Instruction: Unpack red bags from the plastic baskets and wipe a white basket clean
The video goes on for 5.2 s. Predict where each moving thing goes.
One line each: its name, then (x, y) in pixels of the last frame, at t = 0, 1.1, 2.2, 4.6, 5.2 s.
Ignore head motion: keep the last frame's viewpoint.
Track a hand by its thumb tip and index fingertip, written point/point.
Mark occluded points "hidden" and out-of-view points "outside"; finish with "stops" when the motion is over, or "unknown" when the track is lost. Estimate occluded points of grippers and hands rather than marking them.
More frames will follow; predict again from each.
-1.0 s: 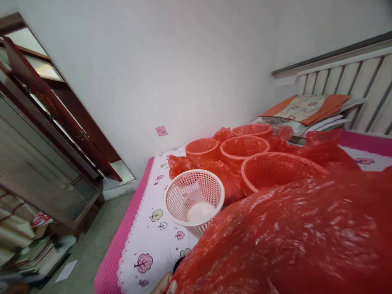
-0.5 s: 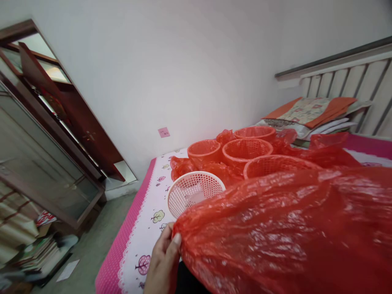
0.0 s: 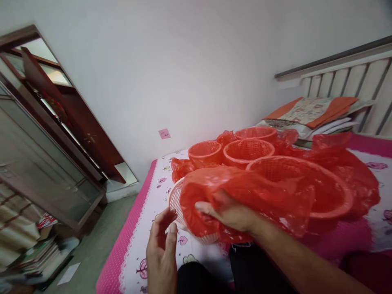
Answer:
red plastic bag: hidden (189, 201) (189, 201) (191, 218) (196, 213)
left hand: (174, 221)/(170, 210) (170, 222)/(166, 222) (157, 227)/(153, 215) (155, 238)/(155, 228) (154, 197)/(157, 201)

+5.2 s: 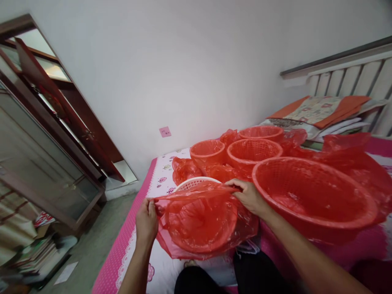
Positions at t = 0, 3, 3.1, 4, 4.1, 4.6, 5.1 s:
red plastic bag: (201, 219) (201, 218) (201, 219) (209, 224) stops
white perforated plastic basket: (201, 216) (198, 208) (198, 208) (205, 223) (206, 222) (209, 226) (207, 226)
left hand: (153, 200)/(157, 204) (180, 198)/(174, 201) (180, 198)/(175, 201) (171, 234)/(170, 231) (172, 234)/(171, 229) (177, 243)/(175, 231) (175, 240)/(172, 226)

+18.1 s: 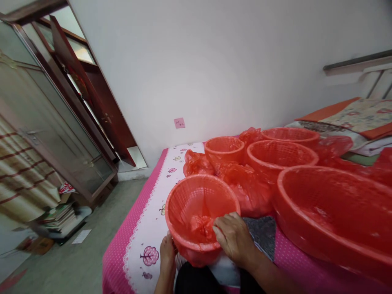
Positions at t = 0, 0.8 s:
left hand: (172, 226)/(177, 229) (182, 245)/(179, 245)

